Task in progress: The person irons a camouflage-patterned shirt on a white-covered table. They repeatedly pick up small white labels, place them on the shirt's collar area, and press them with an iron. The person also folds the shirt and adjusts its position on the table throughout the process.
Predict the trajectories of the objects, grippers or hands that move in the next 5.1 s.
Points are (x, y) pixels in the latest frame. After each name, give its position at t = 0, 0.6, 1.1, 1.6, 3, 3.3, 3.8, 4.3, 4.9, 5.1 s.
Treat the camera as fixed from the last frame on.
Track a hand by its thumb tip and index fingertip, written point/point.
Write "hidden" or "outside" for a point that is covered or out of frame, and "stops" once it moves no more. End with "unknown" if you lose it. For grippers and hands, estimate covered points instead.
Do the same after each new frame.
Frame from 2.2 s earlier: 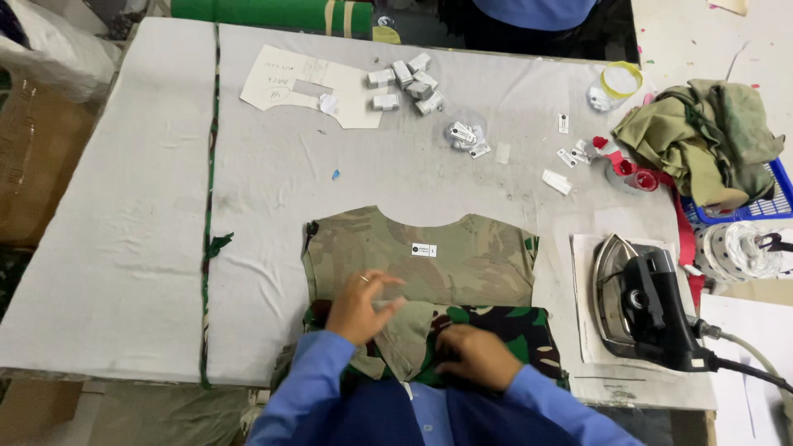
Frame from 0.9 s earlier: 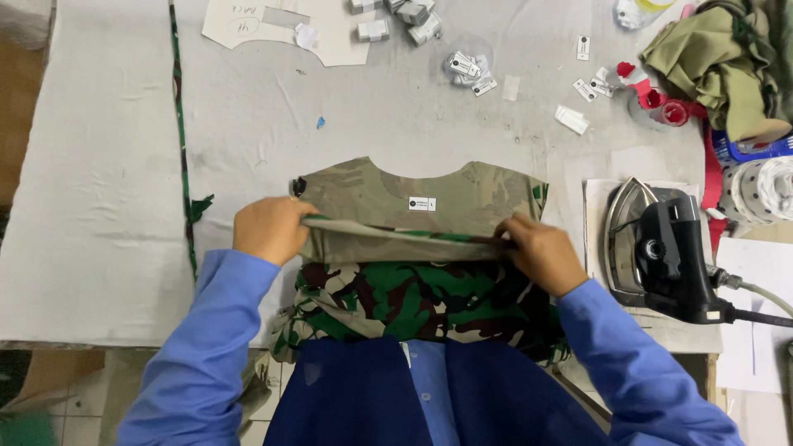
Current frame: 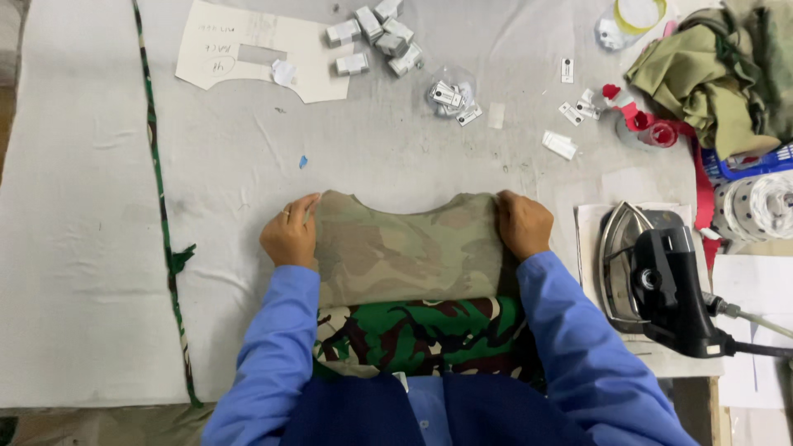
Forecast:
black steam iron: (657, 278) (657, 278) (657, 278) (657, 278) (657, 278) (657, 278) (657, 278) (655, 269) (377, 238) (463, 227)
small white label: hidden hidden hidden (449, 90) (405, 236) stops
left hand: (317, 202)/(312, 202) (356, 217)/(332, 184) (355, 220)/(332, 187) (353, 219)/(329, 188) (393, 244)/(348, 199) (392, 243)/(348, 199) (395, 241)/(349, 199) (301, 240)/(266, 217) (275, 236)/(265, 224) (277, 236)/(263, 224)
right hand: (498, 200)/(500, 198) (472, 196)/(475, 168) (456, 104)/(455, 95) (450, 102)/(451, 86) (414, 241)/(442, 225) (412, 242)/(442, 225) (412, 241)/(442, 225) (660, 225)/(698, 219) (336, 263)/(347, 225) (432, 221)/(451, 196)

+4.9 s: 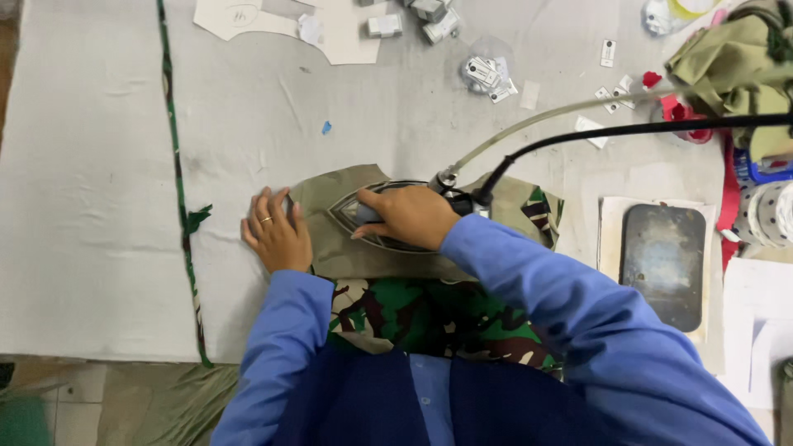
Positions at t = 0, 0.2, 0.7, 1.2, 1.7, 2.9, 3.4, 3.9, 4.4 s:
black steam iron: (403, 216) (492, 212) (676, 270) (683, 274) stops
camouflage shirt panel: hidden hidden hidden (437, 316) (442, 322) (441, 337) (437, 264) (432, 267) (434, 259)
left hand: (295, 205)/(285, 192) (297, 205)/(282, 191) (309, 210)/(290, 195) (426, 320)/(424, 303) (380, 289)/(378, 293) (354, 325)/(342, 328) (365, 184)/(353, 181) (352, 189)/(340, 185) (410, 236)/(413, 199)
right hand: (361, 238)/(373, 200) (461, 203)/(482, 179) (641, 232)/(711, 212) (446, 312)/(459, 315) (508, 297)/(502, 282) (538, 352)/(536, 348) (513, 189)/(520, 184) (510, 181)/(513, 179) (472, 188)/(481, 161)

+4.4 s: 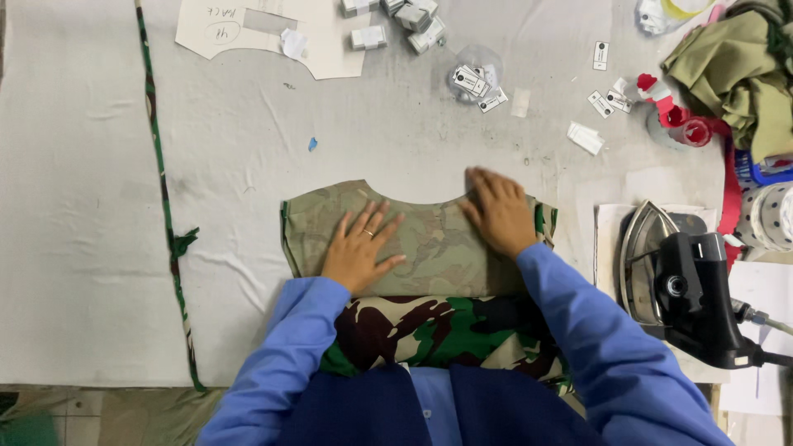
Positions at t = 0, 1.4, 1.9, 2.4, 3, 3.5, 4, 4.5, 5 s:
black steam iron: (684, 286) (684, 286) (684, 286) (684, 286) (684, 286) (684, 286) (684, 286) (684, 286) (558, 249)
small white label: hidden (464, 82) (422, 218) (424, 253) (420, 241) stops
left hand: (401, 254)/(403, 217) (381, 222)/(367, 184) (390, 226)/(378, 198) (410, 256)/(399, 245) (407, 249)/(354, 206) (406, 247)/(354, 204) (406, 247)/(354, 204) (392, 237)/(347, 204) (304, 219)/(283, 193)
right hand: (463, 203)/(472, 174) (470, 94)/(469, 80) (428, 225)/(421, 209) (429, 255)/(430, 241) (426, 244)/(457, 228) (426, 241)/(457, 227) (427, 243)/(459, 229) (519, 231)/(550, 215) (535, 240)/(549, 221)

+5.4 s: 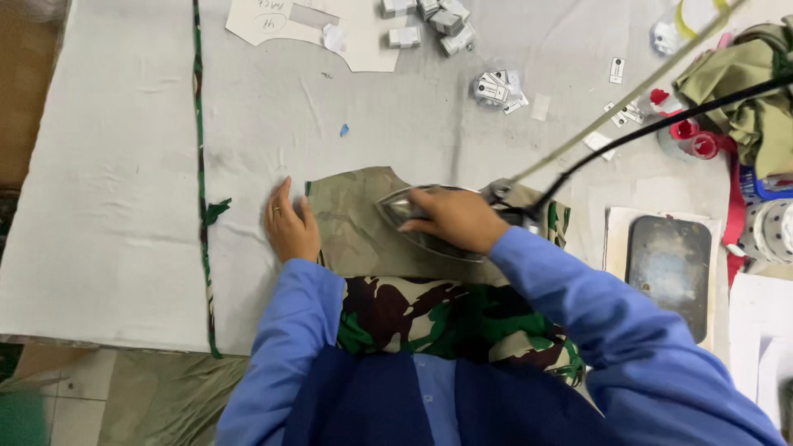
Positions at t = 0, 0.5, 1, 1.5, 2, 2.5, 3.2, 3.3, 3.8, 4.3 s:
black steam iron: (444, 223) (683, 282) (701, 288) stops
camouflage shirt panel: hidden hidden (447, 324) (446, 311) (444, 268) stops
left hand: (301, 199)/(289, 182) (311, 198)/(299, 183) (456, 329)/(441, 315) (362, 287)/(362, 277) (383, 195)/(369, 192) (401, 212)/(400, 180) (414, 226)/(402, 189) (404, 219)/(390, 185) stops
right hand: (409, 231)/(423, 207) (688, 231)/(715, 230) (459, 319)/(460, 319) (539, 317)/(529, 296) (518, 200)/(527, 203) (497, 220)/(510, 190) (498, 102)/(495, 92) (499, 101)/(496, 93) (497, 96)/(503, 78) (498, 98)/(502, 85)

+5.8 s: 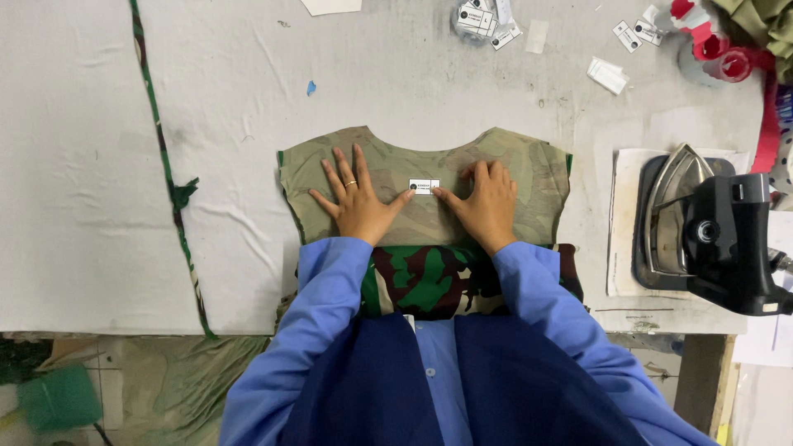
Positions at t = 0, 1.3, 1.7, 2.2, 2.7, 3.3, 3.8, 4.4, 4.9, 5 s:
black steam iron: (711, 232) (711, 232) (703, 225) (460, 187) (585, 193) (707, 221) stops
left hand: (412, 196)/(355, 148) (413, 194)/(355, 148) (334, 168)/(298, 139) (292, 161)/(277, 146) (282, 165)/(269, 148) (380, 224)/(373, 203) (435, 296)/(431, 290) (441, 307)/(436, 297) (365, 302)/(371, 307) (354, 295)/(359, 296)
right hand: (438, 194)/(468, 181) (439, 194)/(469, 180) (716, 180)/(761, 164) (430, 203)/(437, 168) (558, 160)/(581, 145) (468, 278)/(479, 256) (451, 294)/(454, 291) (451, 309)/(461, 305) (512, 296)/(508, 288) (523, 295)/(520, 287)

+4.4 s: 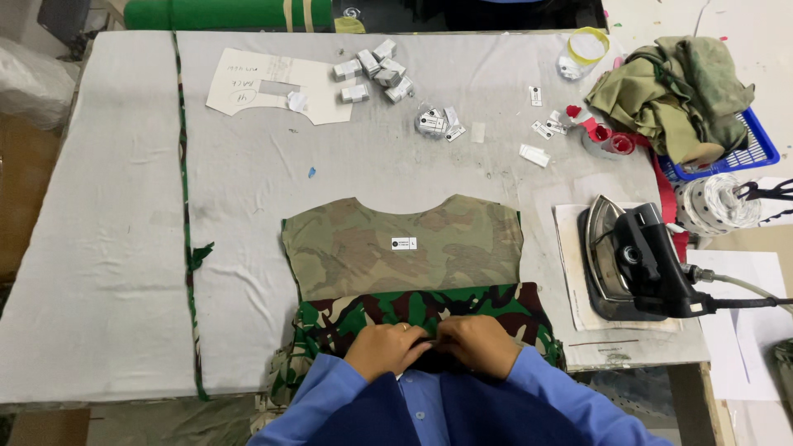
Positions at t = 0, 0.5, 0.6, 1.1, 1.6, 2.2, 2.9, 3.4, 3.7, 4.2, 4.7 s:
camouflage shirt panel: (426, 342) (423, 344) (423, 340) (411, 279) stops
small white label: hidden hidden hidden hidden hidden hidden hidden hidden (428, 129) (430, 151) (410, 241)
left hand: (426, 344)/(421, 337) (357, 349)/(363, 355) (347, 336)/(352, 339) (334, 209)/(332, 215) (338, 215)/(327, 213) (361, 236)/(337, 207) (359, 235)/(340, 209) (359, 235)/(341, 210) (359, 235)/(340, 209) (361, 235)/(341, 209) (382, 248)/(352, 222)
right hand: (436, 347)/(444, 343) (490, 335)/(485, 327) (498, 330)/(494, 322) (484, 211)/(489, 207) (472, 205)/(475, 201) (474, 169)/(480, 155) (437, 131)/(433, 125) (431, 136)/(425, 127) (432, 136)/(428, 125) (423, 163)/(421, 147) (422, 249)/(444, 232)

